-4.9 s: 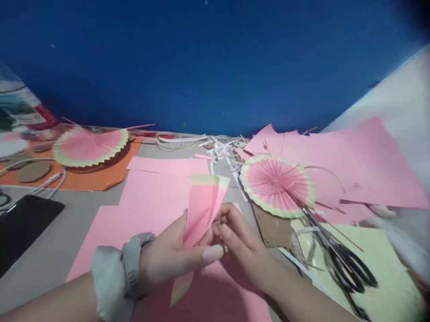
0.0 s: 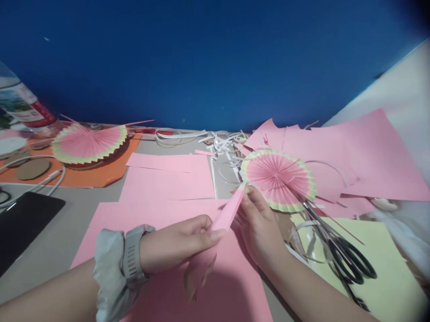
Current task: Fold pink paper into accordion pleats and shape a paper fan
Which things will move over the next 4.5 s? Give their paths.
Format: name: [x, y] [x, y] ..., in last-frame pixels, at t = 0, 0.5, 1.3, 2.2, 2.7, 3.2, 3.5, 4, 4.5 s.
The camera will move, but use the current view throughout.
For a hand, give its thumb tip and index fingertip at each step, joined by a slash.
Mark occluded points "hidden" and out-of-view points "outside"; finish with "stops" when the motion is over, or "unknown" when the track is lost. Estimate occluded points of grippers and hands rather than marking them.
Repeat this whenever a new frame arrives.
pink folded paper strip with yellow-green ends: [218, 231] [213, 220] [210, 227] [215, 226] [211, 222] [211, 226] [211, 228] [198, 249] [196, 243]
left hand: [223, 228]/[214, 249] [221, 222]/[201, 256] [229, 235]/[216, 275] [217, 216]/[209, 261] [216, 218]/[219, 245] [224, 229]/[225, 247] [223, 235]/[224, 241] [218, 216]/[221, 242] [207, 207]/[211, 246]
right hand: [239, 193]/[237, 197] [240, 190]/[240, 200] [209, 228]/[207, 231] [210, 228]/[212, 230] [229, 202]/[223, 210] [233, 197]/[228, 208] [234, 196]/[233, 210] [218, 210]/[219, 223] [221, 207]/[219, 213]

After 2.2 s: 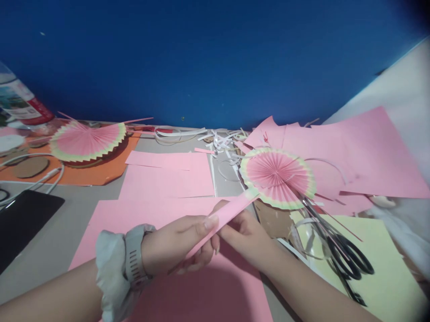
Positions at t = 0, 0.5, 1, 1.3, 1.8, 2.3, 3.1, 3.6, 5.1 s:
pink folded paper strip with yellow-green ends: [215, 224] [211, 220] [211, 224] [211, 225] [198, 246] [196, 240] [192, 247] [194, 253] [195, 267]
left hand: [217, 214]/[209, 258] [215, 216]/[219, 242] [224, 226]/[224, 244] [222, 233]/[224, 238] [217, 213]/[221, 240] [207, 205]/[211, 243] [211, 205]/[222, 239] [220, 223]/[214, 252] [210, 216]/[209, 235]
right hand: [209, 225]/[212, 228] [229, 200]/[222, 208] [232, 194]/[227, 205] [234, 193]/[232, 207] [217, 207]/[219, 221] [221, 204]/[219, 211] [216, 207]/[218, 222] [217, 210]/[216, 218] [212, 223]/[219, 229]

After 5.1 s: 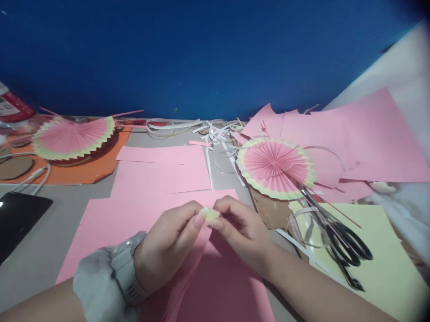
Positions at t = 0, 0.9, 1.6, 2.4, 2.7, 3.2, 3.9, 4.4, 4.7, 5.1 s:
pink folded paper strip with yellow-green ends: [191, 265] [189, 266] [193, 269] [197, 267] [200, 266] [202, 258] [186, 252] [188, 253] [186, 254] [194, 251]
left hand: [206, 210]/[205, 231] [208, 208]/[199, 228] [209, 213]/[207, 231] [207, 209]/[201, 226] [206, 209]/[198, 229] [212, 215]/[197, 234] [214, 212]/[218, 228] [215, 218]/[223, 228] [214, 214]/[215, 242] [210, 213]/[216, 248]
right hand: [208, 218]/[215, 224] [212, 206]/[222, 220] [210, 212]/[221, 224] [209, 210]/[222, 225] [211, 209]/[223, 224] [219, 198]/[226, 216] [223, 193]/[228, 213] [225, 190]/[230, 208] stops

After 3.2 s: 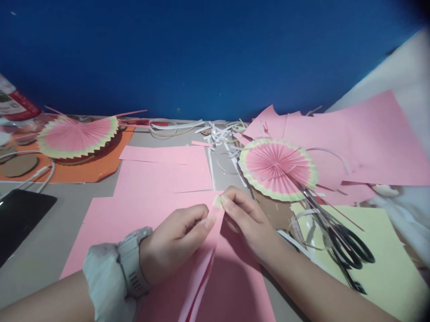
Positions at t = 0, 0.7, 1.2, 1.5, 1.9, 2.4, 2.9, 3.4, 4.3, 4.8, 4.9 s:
pink folded paper strip with yellow-green ends: [204, 258] [188, 251] [190, 252] [189, 253] [196, 250] [202, 245] [204, 231] [210, 222] [209, 218] [214, 215] [215, 216]
left hand: [214, 214]/[199, 233] [216, 212]/[221, 228] [217, 218]/[225, 228] [216, 214]/[217, 242] [212, 213]/[218, 248] [218, 217]/[228, 248] [218, 221]/[226, 233] [218, 213]/[223, 240] [213, 212]/[219, 237] [216, 214]/[229, 237] [217, 214]/[230, 238]
right hand: [222, 198]/[228, 216] [225, 194]/[230, 213] [228, 190]/[232, 208] [224, 190]/[232, 211] [226, 191]/[231, 210] [234, 185]/[237, 204] [238, 184]/[242, 202] [242, 180]/[246, 197] [215, 202]/[222, 217] [225, 192]/[228, 213] [227, 192]/[229, 214]

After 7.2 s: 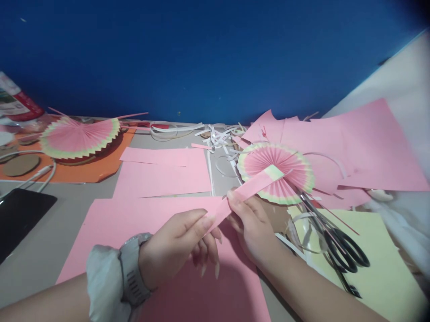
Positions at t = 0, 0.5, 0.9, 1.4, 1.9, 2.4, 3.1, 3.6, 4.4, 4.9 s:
pink folded paper strip with yellow-green ends: [235, 199] [236, 196] [239, 194] [259, 209] [259, 207] [246, 213] [236, 212] [225, 229] [231, 221] [231, 233]
left hand: [216, 216]/[219, 242] [210, 207]/[217, 230] [209, 210]/[213, 233] [215, 221]/[216, 244] [218, 218]/[216, 243] [217, 217]/[219, 249] [218, 221]/[214, 242] [223, 228]/[213, 257] [221, 230]/[221, 250] [223, 231]/[226, 275]
right hand: [229, 193]/[236, 220] [236, 188]/[240, 210] [240, 185]/[243, 207] [214, 213]/[222, 234] [218, 207]/[227, 229] [216, 207]/[214, 231] [238, 192]/[234, 220] [229, 202]/[226, 228] [263, 176]/[254, 199] [255, 180]/[243, 204]

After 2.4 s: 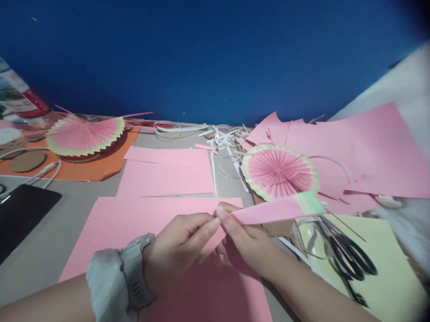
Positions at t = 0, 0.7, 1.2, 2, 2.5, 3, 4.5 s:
pink folded paper strip with yellow-green ends: [250, 216] [240, 214] [229, 231] [235, 223] [235, 235] [238, 240] [224, 204]
left hand: [221, 218]/[222, 251] [221, 223]/[217, 243] [226, 230]/[216, 259] [225, 231]/[224, 252] [227, 233]/[229, 278] [228, 247]/[210, 274] [218, 215]/[225, 252]
right hand: [220, 208]/[218, 232] [242, 194]/[238, 222] [233, 204]/[230, 230] [268, 179]/[258, 201] [260, 183]/[247, 206] [258, 184]/[247, 207] [228, 203]/[221, 207]

